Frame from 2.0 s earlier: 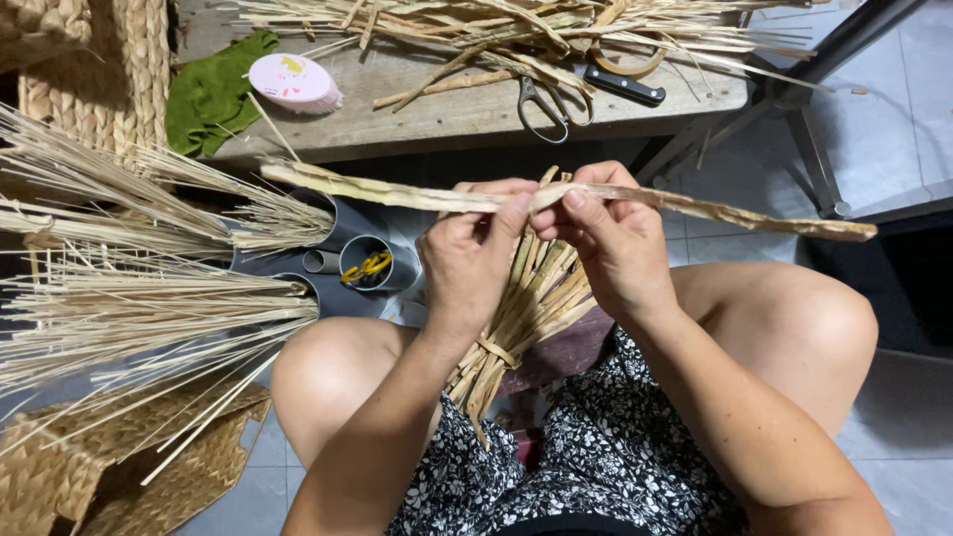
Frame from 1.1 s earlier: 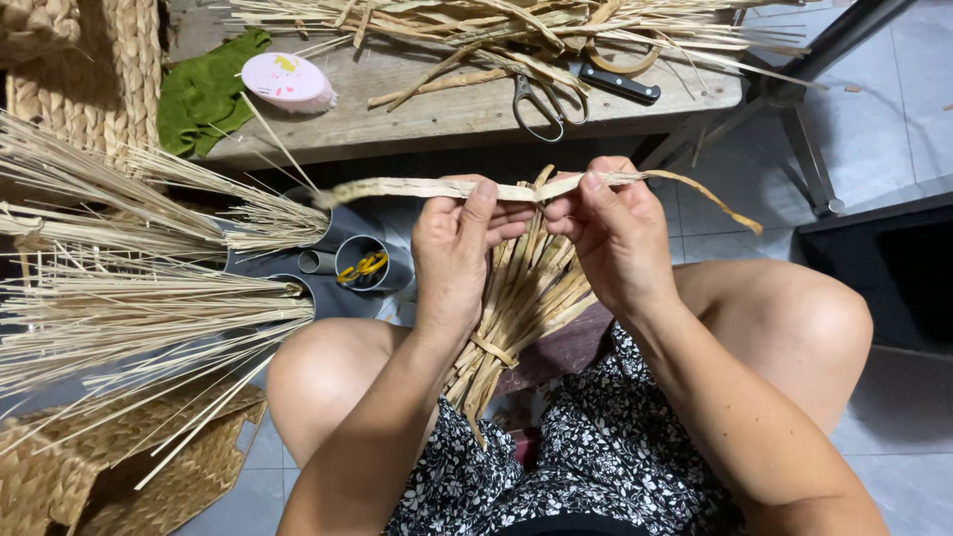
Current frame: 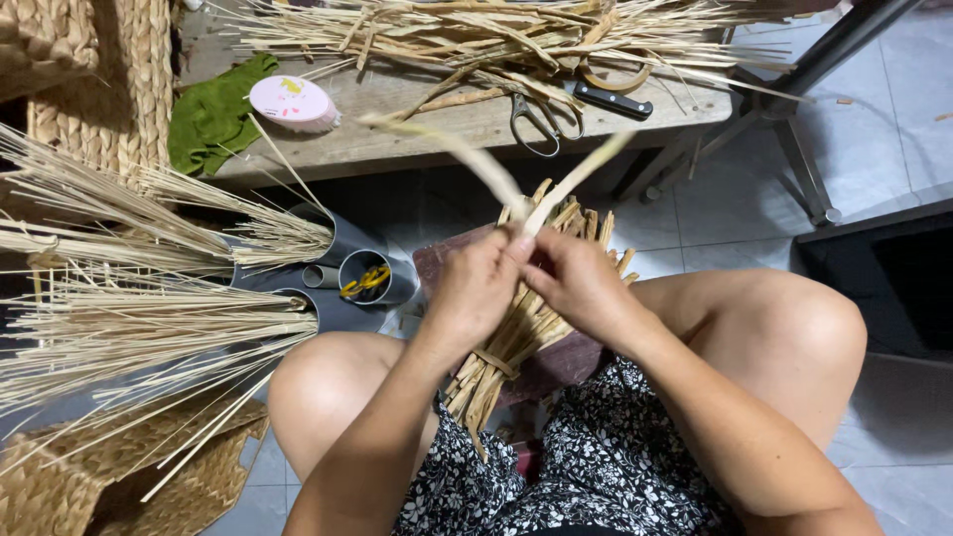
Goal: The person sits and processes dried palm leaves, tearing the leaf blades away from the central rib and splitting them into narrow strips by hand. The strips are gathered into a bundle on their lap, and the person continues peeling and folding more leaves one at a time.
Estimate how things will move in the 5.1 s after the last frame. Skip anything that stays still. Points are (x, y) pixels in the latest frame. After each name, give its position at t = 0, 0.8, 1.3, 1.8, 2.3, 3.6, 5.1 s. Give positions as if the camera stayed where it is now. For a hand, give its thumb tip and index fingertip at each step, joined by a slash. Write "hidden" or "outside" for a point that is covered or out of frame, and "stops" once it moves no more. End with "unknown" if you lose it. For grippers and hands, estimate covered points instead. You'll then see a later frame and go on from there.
pale dried leaf stalk with brown tip: (527, 223) (453, 188) (460, 63) hidden hidden hidden hidden
greenish dried leaf stalk: hidden hidden hidden (531, 240) (596, 159) (516, 231) (532, 224)
left hand: (524, 240)/(528, 235) (364, 167)/(357, 153) (367, 184)/(362, 165) (520, 336)/(530, 319) (527, 368)/(519, 342) (513, 237)/(494, 223) (523, 241)/(508, 232)
right hand: (519, 269)/(523, 258) (523, 218)/(530, 230) (498, 81)/(510, 73) (551, 224)/(534, 215) (679, 92)/(670, 80) (530, 231)/(536, 222) (554, 194)/(548, 195)

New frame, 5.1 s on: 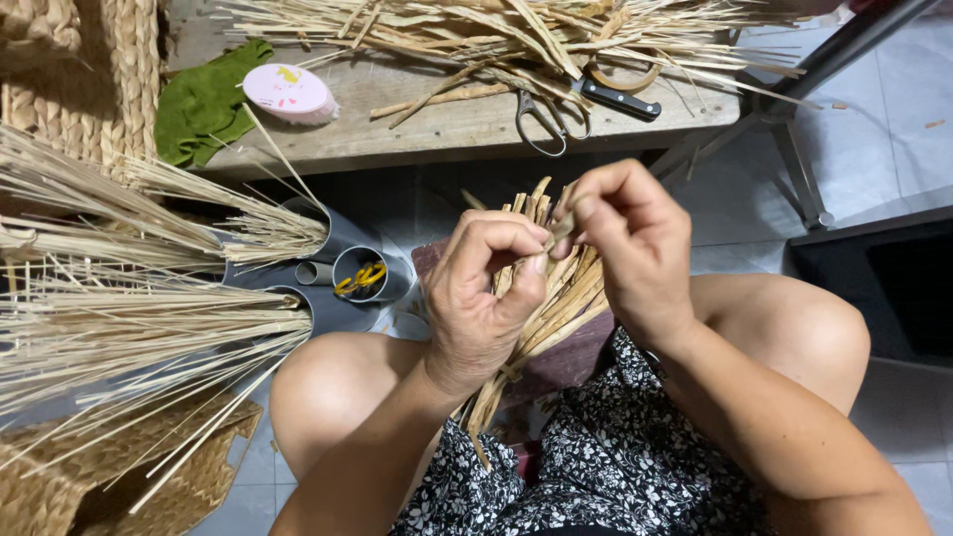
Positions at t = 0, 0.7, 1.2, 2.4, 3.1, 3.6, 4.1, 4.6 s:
greenish dried leaf stalk: (557, 232) (524, 221) stops
left hand: (549, 250)/(534, 240) (484, 216)/(500, 200) (496, 208)/(507, 196) (476, 204)/(504, 197) (474, 202)/(501, 193) (487, 203)/(505, 198) (461, 203)/(483, 196) (478, 207)/(495, 203)
right hand: (579, 201)/(572, 201) (537, 240)/(551, 200) (575, 203)/(577, 198) (541, 210)/(555, 208) (543, 224)/(561, 201) (573, 196)/(574, 192) (561, 201)/(566, 198) (534, 224)/(546, 199)

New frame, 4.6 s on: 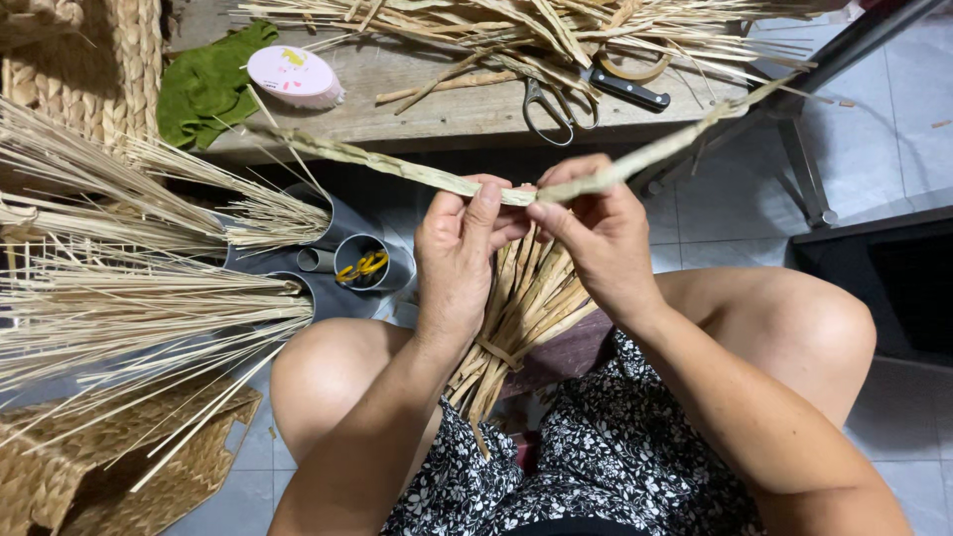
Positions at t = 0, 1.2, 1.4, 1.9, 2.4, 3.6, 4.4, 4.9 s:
greenish dried leaf stalk: (535, 195) (524, 219) (526, 204) (432, 152) hidden (540, 10) stops
tan dried leaf stalk with orange tip: hidden hidden hidden hidden hidden (514, 139) (531, 196) (524, 208)
left hand: (486, 187)/(502, 185) (521, 221)/(536, 217) (511, 229)/(519, 220) (336, 160)/(342, 142) (344, 149)/(334, 124) (539, 282)/(531, 271) (516, 214)/(501, 197) (521, 218)/(504, 207)
right hand: (542, 206)/(555, 181) (538, 212)/(535, 206) (540, 222)/(551, 182) (534, 193)/(532, 203) unknown

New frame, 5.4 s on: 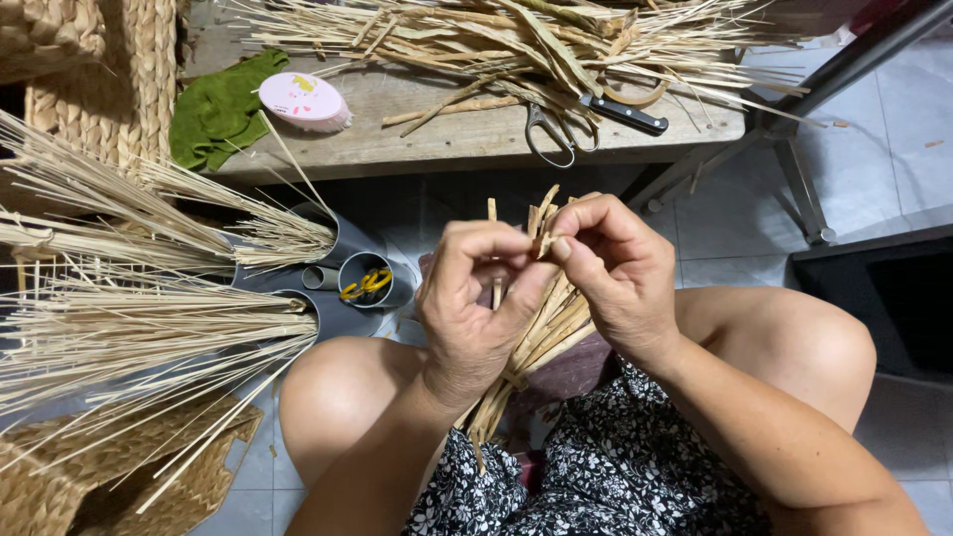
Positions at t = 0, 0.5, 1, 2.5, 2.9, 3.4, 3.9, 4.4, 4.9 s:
tan dried leaf stalk with orange tip: (543, 244) (534, 238) (526, 225) (529, 222) (515, 222) (529, 220) (518, 227) stops
left hand: (536, 259)/(522, 246) (520, 247)/(513, 236) (491, 224)/(499, 214) (499, 225)/(504, 208) (486, 217)/(496, 209) (514, 233)/(500, 213) (484, 218)/(490, 213) (522, 231)/(523, 225) (489, 220)/(494, 212)
right hand: (559, 244)/(557, 237) (548, 247)/(546, 226) (583, 210)/(571, 204) (559, 213)/(561, 209) (550, 224)/(555, 208) (555, 220)/(553, 208) (539, 227)/(545, 206) (565, 206)/(560, 204) (558, 217)/(554, 212)

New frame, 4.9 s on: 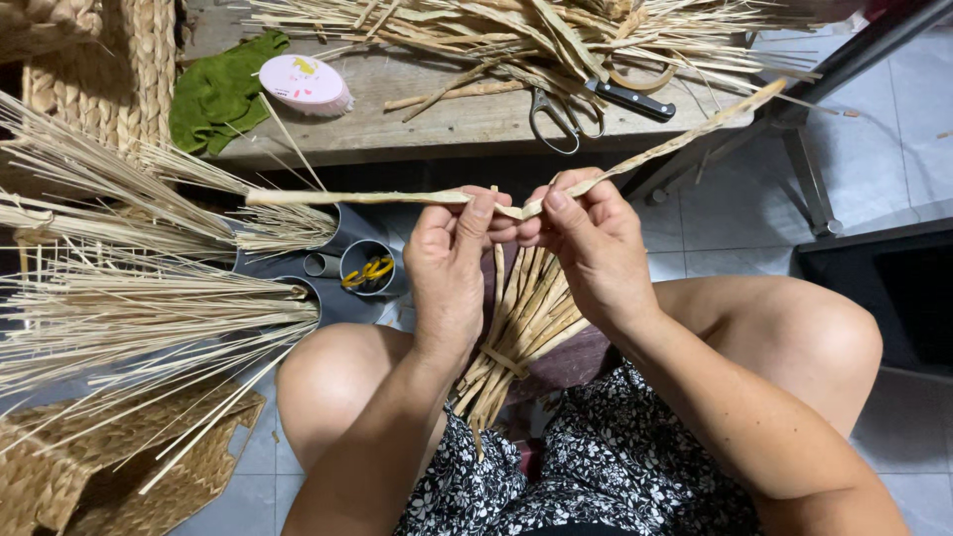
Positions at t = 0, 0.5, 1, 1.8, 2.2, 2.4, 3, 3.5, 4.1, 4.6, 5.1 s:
tan dried leaf stalk with orange tip: (523, 213) (516, 211) (525, 216) (528, 217) (531, 216) (529, 221) (529, 216) (519, 222) (549, 225) (484, 128) outside
left hand: (490, 202)/(495, 195) (497, 206)/(500, 202) (511, 210)/(512, 207) (506, 210)/(507, 210) (500, 211)/(502, 207) (513, 215)/(515, 211) (478, 208)/(487, 206) (468, 200)/(474, 195) (545, 246)/(543, 262) (401, 181)/(393, 157) (480, 264)/(474, 250)
right hand: (559, 200)/(556, 195) (554, 204)/(553, 201) (564, 196)/(564, 196) (567, 195)/(564, 192) (555, 205)/(553, 200) (558, 202)/(555, 197) (559, 201)/(557, 198) (575, 206)/(577, 203) (565, 257)/(579, 226) (570, 141)/(569, 150) (504, 105)/(507, 107)

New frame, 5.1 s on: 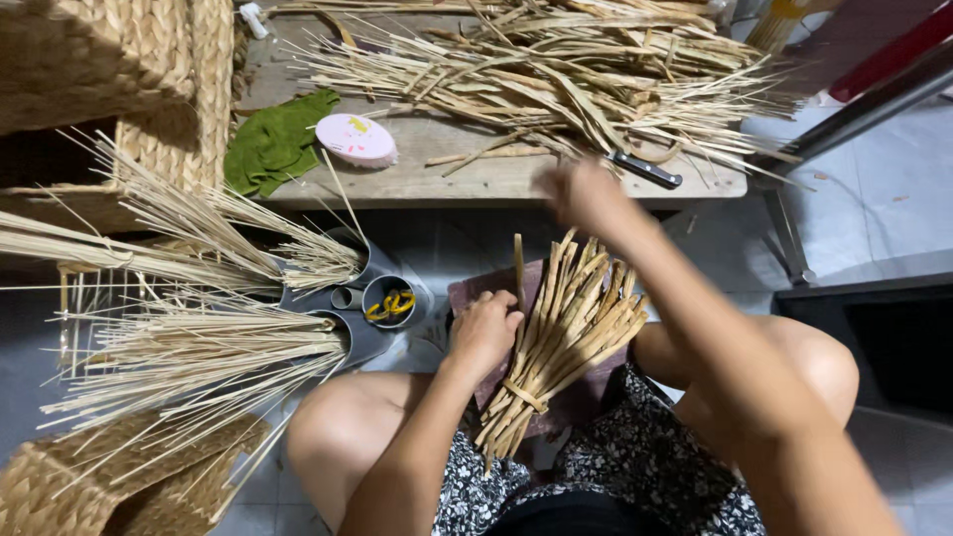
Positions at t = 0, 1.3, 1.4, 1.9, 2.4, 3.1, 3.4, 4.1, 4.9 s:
brown dried leaf stalk: hidden (568, 288) (609, 277) (668, 208) (657, 223) (644, 263) (644, 263) (638, 251) (610, 219)
left hand: (516, 315)/(509, 301) (569, 305)/(578, 292) (593, 312)/(600, 303) (643, 230)/(636, 213) (652, 236)/(643, 218) (647, 261)/(631, 252) (648, 267)/(632, 259) (634, 258)/(625, 246) (608, 203)/(608, 198)
right hand: (546, 180)/(546, 180) (597, 341)/(586, 323) (658, 302)/(643, 280) (676, 211)/(674, 189) (665, 232)/(675, 222) (646, 261)/(658, 256) (656, 259)/(656, 255) (643, 253)/(657, 245) (621, 233)/(640, 205)

